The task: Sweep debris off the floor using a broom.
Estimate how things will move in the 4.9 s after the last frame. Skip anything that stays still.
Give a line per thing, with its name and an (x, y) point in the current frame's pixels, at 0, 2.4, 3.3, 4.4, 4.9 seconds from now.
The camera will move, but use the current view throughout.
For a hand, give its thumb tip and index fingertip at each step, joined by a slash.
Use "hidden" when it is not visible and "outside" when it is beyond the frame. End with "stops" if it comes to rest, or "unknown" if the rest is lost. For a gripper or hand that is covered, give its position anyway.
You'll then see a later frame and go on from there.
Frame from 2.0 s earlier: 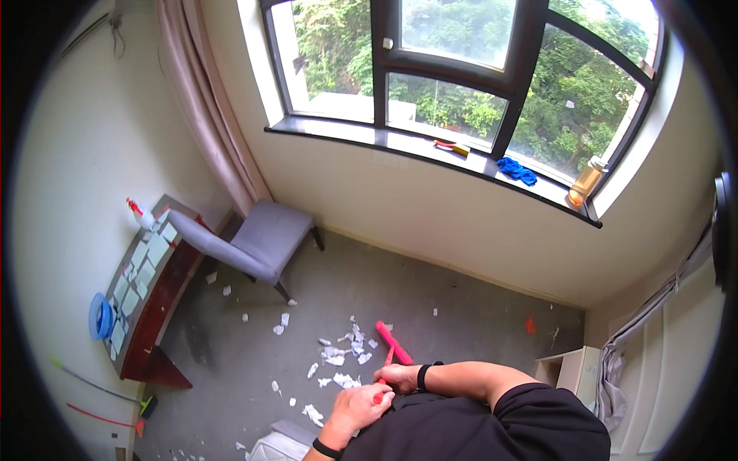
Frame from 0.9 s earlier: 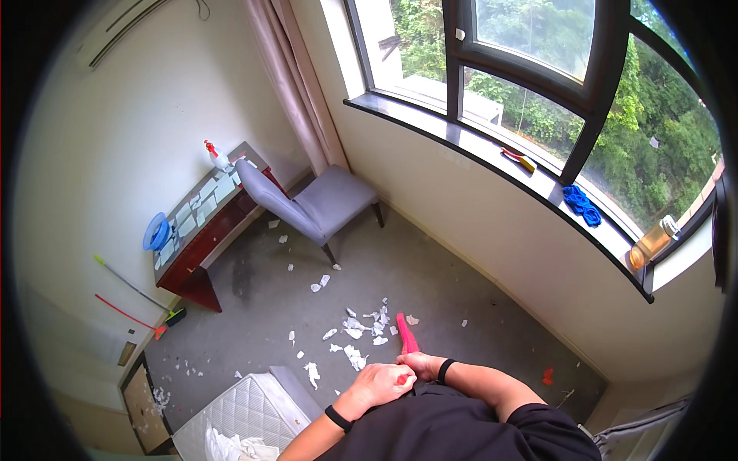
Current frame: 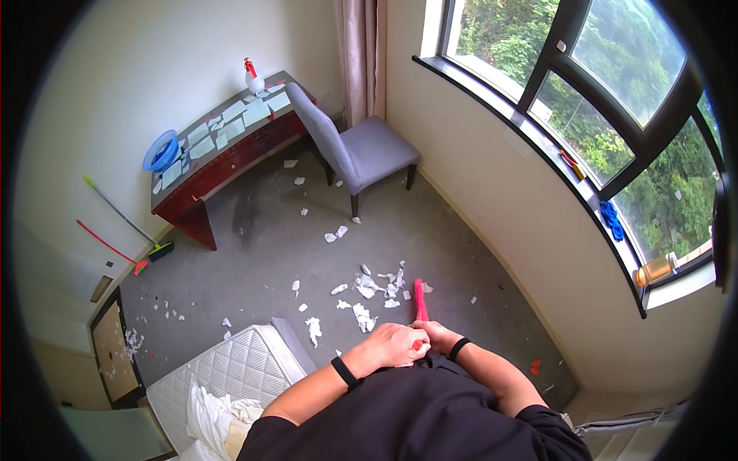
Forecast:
red broom with pink head: (421, 313) (443, 332) (468, 290) (467, 278) (472, 275)
left hand: (426, 347)/(424, 343) (442, 385)/(441, 377) (471, 341)/(470, 335) (483, 326)/(479, 324) (488, 324)/(484, 316)
right hand: (410, 326)/(407, 331) (413, 357)/(418, 362) (439, 324)/(444, 329) (441, 316)/(446, 321) (446, 312)/(450, 318)

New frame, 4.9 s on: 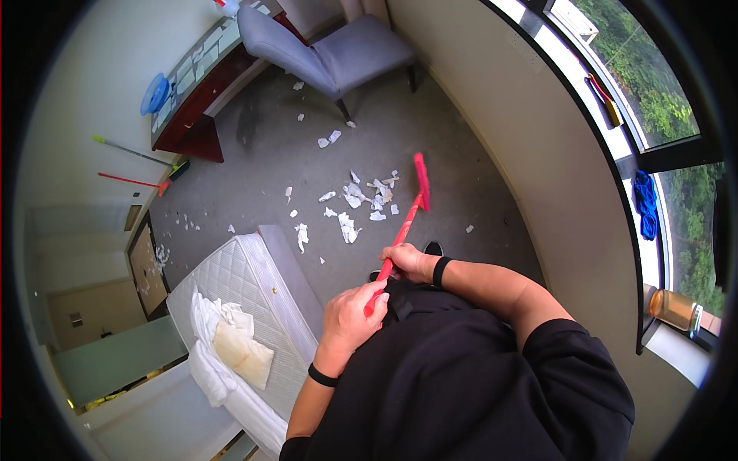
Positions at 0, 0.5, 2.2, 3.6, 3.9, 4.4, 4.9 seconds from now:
red broom with pink head: (408, 220) (408, 224) (377, 215) (308, 218) (341, 214) (309, 176) (355, 182)
left hand: (383, 295)/(383, 284) (384, 297)/(381, 285) (374, 299)/(373, 288) (273, 288)/(273, 279) (285, 271)/(288, 260) (288, 255)/(289, 243) (314, 243)/(317, 226)
right hand: (380, 254)/(384, 261) (383, 254)/(386, 260) (359, 253)/(363, 258) (303, 244)/(307, 250) (325, 238)/(328, 245) (304, 217)/(309, 223) (338, 215)/(343, 221)

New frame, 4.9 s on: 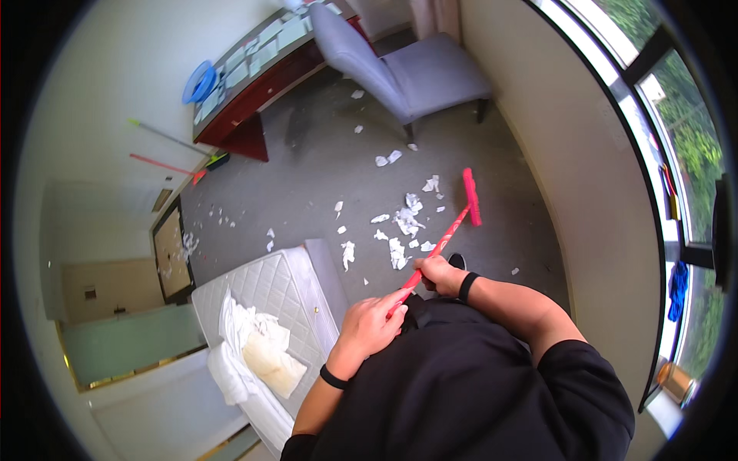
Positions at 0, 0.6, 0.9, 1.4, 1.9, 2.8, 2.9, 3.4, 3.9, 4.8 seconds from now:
red broom with pink head: (444, 241) (413, 220) (443, 240) (400, 224) (346, 227) (306, 185) (306, 182) (305, 182) (301, 200) (316, 218)
grey upholstered chair: (408, 81) (408, 81) (408, 81) (408, 81) (408, 81) (406, 67) (402, 68) (417, 77) (446, 142) (429, 139)
left hand: (406, 309)/(409, 292) (406, 313)/(405, 297) (408, 307)/(410, 291) (372, 301)/(373, 286) (308, 283)/(312, 270) (286, 233)/(287, 230) (286, 228)/(289, 226) (283, 226)/(286, 224) (275, 232)/(279, 230) (283, 257)/(287, 254)
right hand: (413, 263)/(419, 270) (393, 257)/(400, 262) (413, 261)/(419, 268) (385, 250)/(390, 260) (341, 248)/(347, 257) (341, 73)/(360, 40) (341, 70)/(359, 38) (396, 84)/(398, 55) (488, 218)/(484, 178) (452, 162)/(491, 164)

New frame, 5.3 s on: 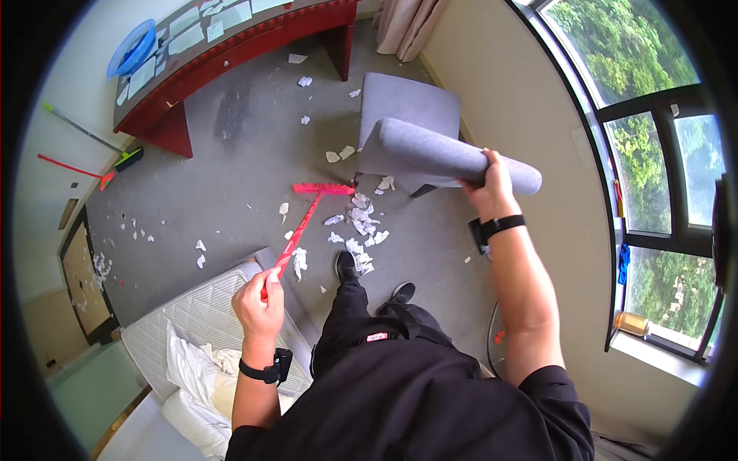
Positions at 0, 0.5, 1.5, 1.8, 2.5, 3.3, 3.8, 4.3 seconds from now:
red broom with pink head: (300, 228) (311, 242) (390, 235) (363, 221) (400, 126) (428, 39) (391, 39) (361, 39)
grey upholstered chair: (417, 138) (466, 216) (529, 328) (447, 231) stops
left hand: (275, 274)/(277, 270) (295, 293)/(296, 289) (386, 255)/(378, 255) (345, 235)/(337, 234) (347, 138)/(347, 128) (404, 55)/(404, 44) (404, 41)/(398, 34) (422, 40)/(412, 35)
right hand: (490, 147)/(484, 153) (556, 246)/(551, 241) (542, 376)/(539, 375) (532, 355)/(546, 352) (452, 274)/(453, 273) (426, 91)/(422, 104) (379, 68)/(382, 77) (372, 75)/(383, 76)

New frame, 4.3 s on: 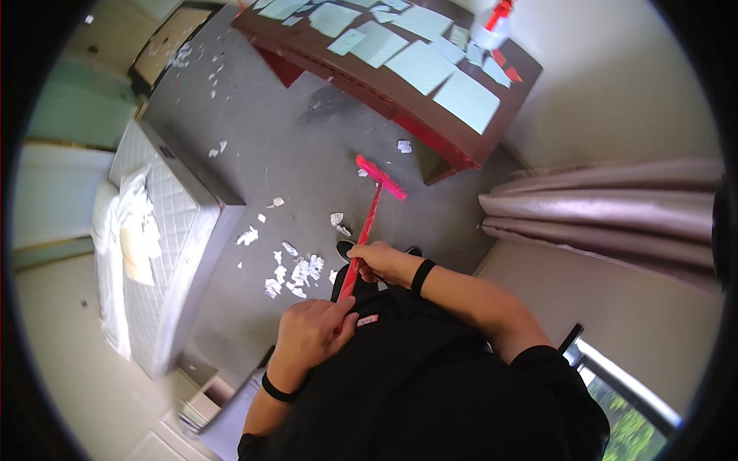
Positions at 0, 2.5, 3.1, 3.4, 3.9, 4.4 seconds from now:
red broom with pink head: (367, 226) (383, 165) (336, 182) (351, 164) (290, 195) (329, 180)
left hand: (350, 314)/(349, 302) (377, 223)/(373, 211) (361, 283)/(355, 268) (363, 239)/(358, 223) (352, 277)/(343, 262) (351, 248)/(347, 237)
right hand: (351, 252)/(356, 263) (389, 183)/(394, 185) (353, 223)/(358, 219) (367, 190)/(371, 189) (320, 229)/(323, 228) (350, 210)/(353, 209)

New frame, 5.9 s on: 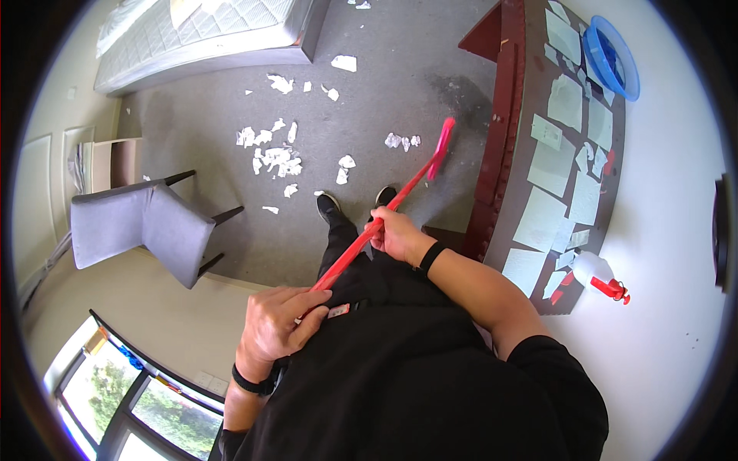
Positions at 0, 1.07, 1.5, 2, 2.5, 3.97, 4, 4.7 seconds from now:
red broom with pink head: (398, 199) (314, 225) (308, 248) (323, 240) (327, 297) (314, 214) (316, 217) (304, 262)
left hand: (321, 308)/(325, 298) (297, 350)/(292, 341) (341, 351)/(331, 339) (361, 357)/(357, 347) (380, 366)/(377, 364) (354, 312)/(349, 306) (354, 315)/(349, 310) (363, 334)/(355, 336)
right hand: (374, 210)/(373, 217) (322, 245)/(328, 249) (330, 262)/(336, 265) (341, 247)/(348, 246) (349, 284)/(358, 284) (338, 230)/(345, 234) (340, 231)/(346, 234) (334, 267)/(341, 268)

